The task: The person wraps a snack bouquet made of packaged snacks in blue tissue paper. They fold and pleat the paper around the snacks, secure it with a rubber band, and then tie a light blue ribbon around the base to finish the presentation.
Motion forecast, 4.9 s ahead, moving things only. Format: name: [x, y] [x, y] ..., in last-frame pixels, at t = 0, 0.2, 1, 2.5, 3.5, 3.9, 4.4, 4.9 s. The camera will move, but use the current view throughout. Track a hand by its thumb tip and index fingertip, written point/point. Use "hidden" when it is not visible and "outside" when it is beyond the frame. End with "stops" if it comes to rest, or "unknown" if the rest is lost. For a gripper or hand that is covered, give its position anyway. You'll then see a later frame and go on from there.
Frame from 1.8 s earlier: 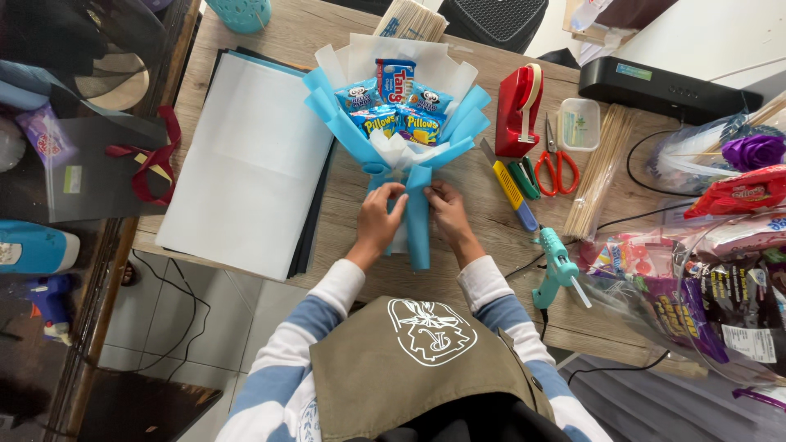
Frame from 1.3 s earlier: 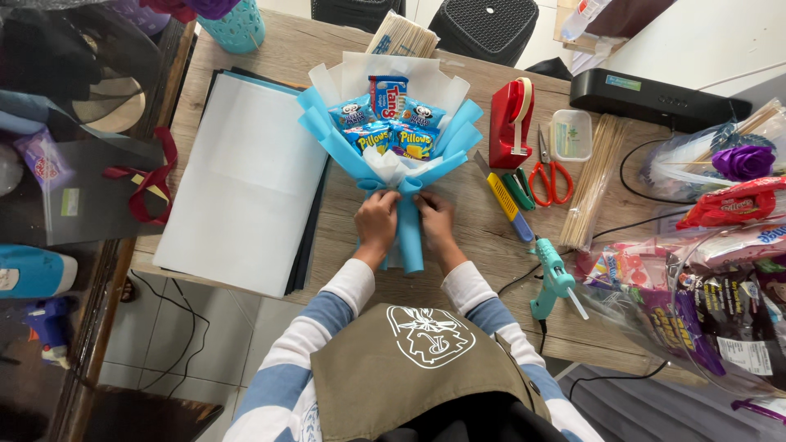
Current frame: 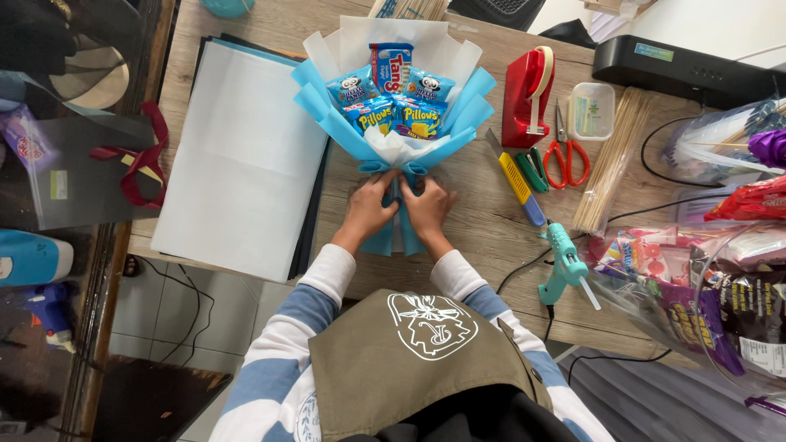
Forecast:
left hand: [399, 202]/[402, 172] [386, 190]/[400, 169] [394, 199]/[401, 176] [398, 198]/[400, 174] [402, 193]/[402, 173] stops
right hand: [397, 178]/[414, 189] [397, 179]/[415, 189] [398, 181]/[416, 186] [414, 172]/[415, 172] [417, 173]/[418, 172] [421, 178]/[422, 172] [419, 185]/[422, 178] [421, 188]/[423, 182]

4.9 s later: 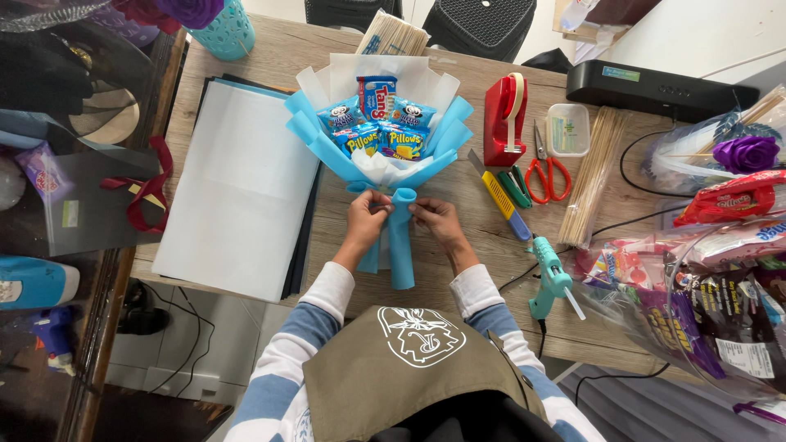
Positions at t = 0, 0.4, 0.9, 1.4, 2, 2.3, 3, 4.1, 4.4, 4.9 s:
rolled blue wrapping paper piece: [400, 238] [404, 237] [428, 230] [443, 247] [445, 252] [412, 243] [396, 235] [384, 232] stops
left hand: [389, 208]/[389, 202] [397, 205]/[391, 199] [426, 193]/[418, 176] [441, 215]/[438, 197] [446, 226]/[446, 203] [407, 209]/[410, 197] [379, 202]/[381, 194] [375, 208]/[371, 194] [376, 204]/[379, 194] [375, 202]/[382, 191]
right hand: [408, 207]/[410, 202] [410, 205]/[411, 199] [443, 199]/[447, 185] [455, 220]/[463, 203] [460, 228]/[461, 216] [428, 213]/[426, 203] [403, 197]/[403, 196] [382, 194]/[390, 196] [393, 196]/[394, 194] [398, 197]/[401, 193]

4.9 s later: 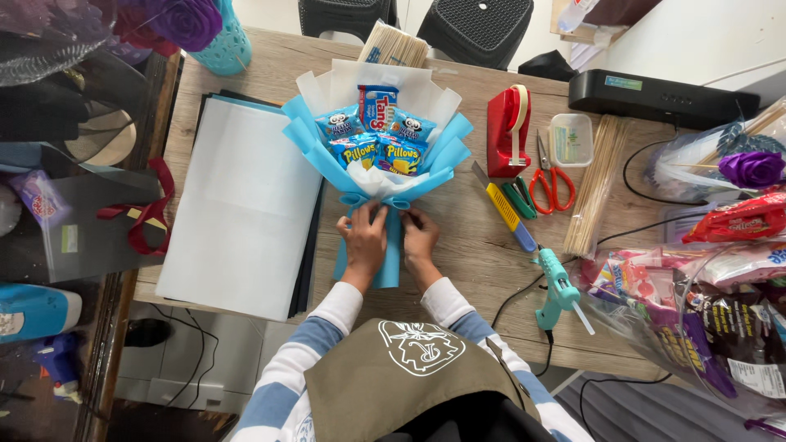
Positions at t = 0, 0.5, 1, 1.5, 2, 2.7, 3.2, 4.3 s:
left hand: [380, 219]/[387, 208] [376, 223]/[384, 213] [381, 230]/[383, 218] [386, 227]/[384, 208] [395, 232]/[395, 213] [407, 231]/[395, 215] [411, 236]/[394, 209] [413, 236]/[394, 209]
right hand: [401, 210]/[405, 206] [396, 208]/[401, 209] [399, 204]/[398, 208] [402, 206]/[399, 205] [403, 199]/[401, 201] [395, 208]/[395, 201] stops

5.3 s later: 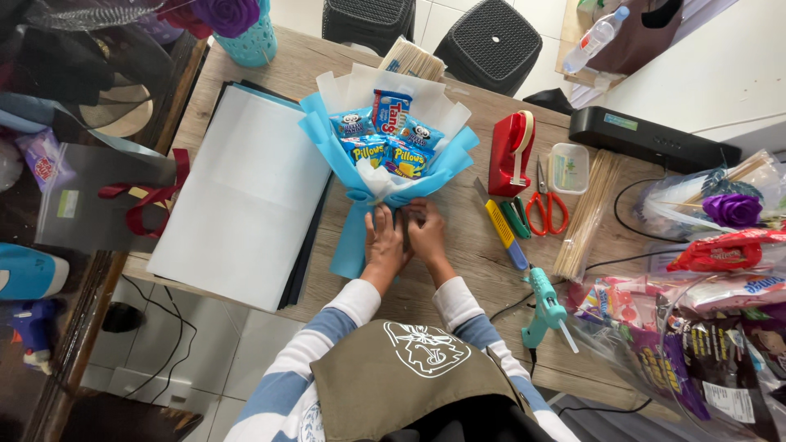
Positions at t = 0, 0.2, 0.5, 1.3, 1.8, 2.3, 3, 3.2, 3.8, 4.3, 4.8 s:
left hand: [411, 242]/[398, 211] [408, 241]/[399, 211] [409, 241]/[399, 212] [414, 240]/[398, 214] [417, 239]/[399, 213] [418, 240]/[397, 215] [385, 220]/[381, 206] [386, 218]/[379, 203] [384, 210]/[380, 205] [383, 208]/[379, 207] [382, 213]/[387, 208]
right hand: [410, 214]/[410, 202] [411, 217]/[412, 207] [413, 211]/[406, 203] [399, 213]/[402, 207] [407, 204]/[413, 202] [411, 203]/[410, 202] [401, 212]/[411, 205] [405, 211]/[411, 203] [406, 212]/[412, 208] [399, 216]/[401, 220] [401, 211]/[400, 215]

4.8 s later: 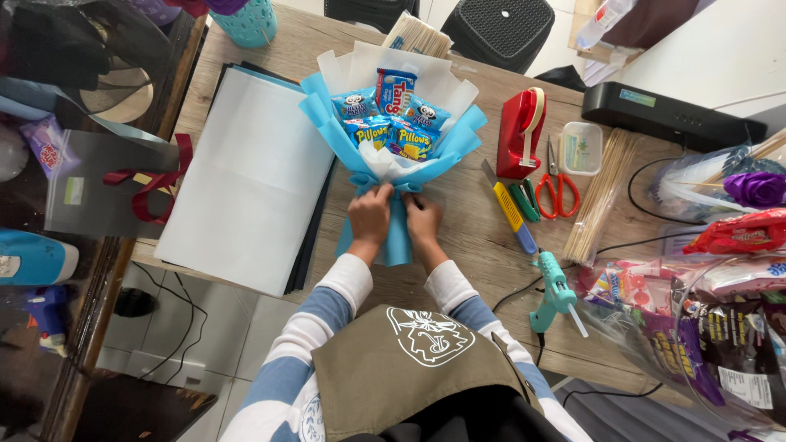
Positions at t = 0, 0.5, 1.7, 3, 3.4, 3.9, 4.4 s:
strip of clear adhesive tape: hidden hidden hidden [526, 140] [530, 144] [525, 156] [525, 165]
left hand: [386, 195]/[390, 189] [386, 195]/[389, 188] [394, 188]/[388, 185] [404, 190]/[389, 186] stops
right hand: [405, 193]/[404, 197] [406, 192]/[404, 194] [407, 189]/[410, 186] [524, 147]/[526, 150] [529, 154]/[537, 160] [522, 171]/[525, 171] [517, 170]/[520, 169]

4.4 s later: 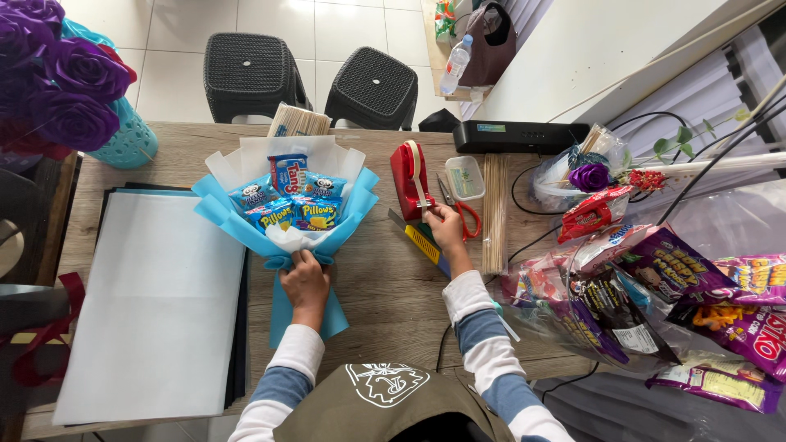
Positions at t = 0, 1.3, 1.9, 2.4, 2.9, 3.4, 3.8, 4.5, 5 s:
strip of clear adhesive tape: [425, 206] [308, 268] [298, 269] [302, 266] [305, 265] hidden hidden hidden hidden
left hand: [325, 262]/[309, 263] [322, 279]/[303, 277] [325, 292]/[301, 276] [330, 294]/[298, 274] [326, 286]/[295, 270] [320, 276]/[313, 272] [324, 274]/[308, 270] [321, 270]/[306, 269] [320, 270]/[304, 265]
right hand: [420, 213]/[422, 211] [309, 267]/[305, 261] [308, 265]/[301, 255] [311, 262]/[305, 252] [311, 264]/[313, 249] [331, 267]/[331, 263] [327, 265]/[325, 257] [328, 264]/[324, 262] [324, 268]/[319, 270]

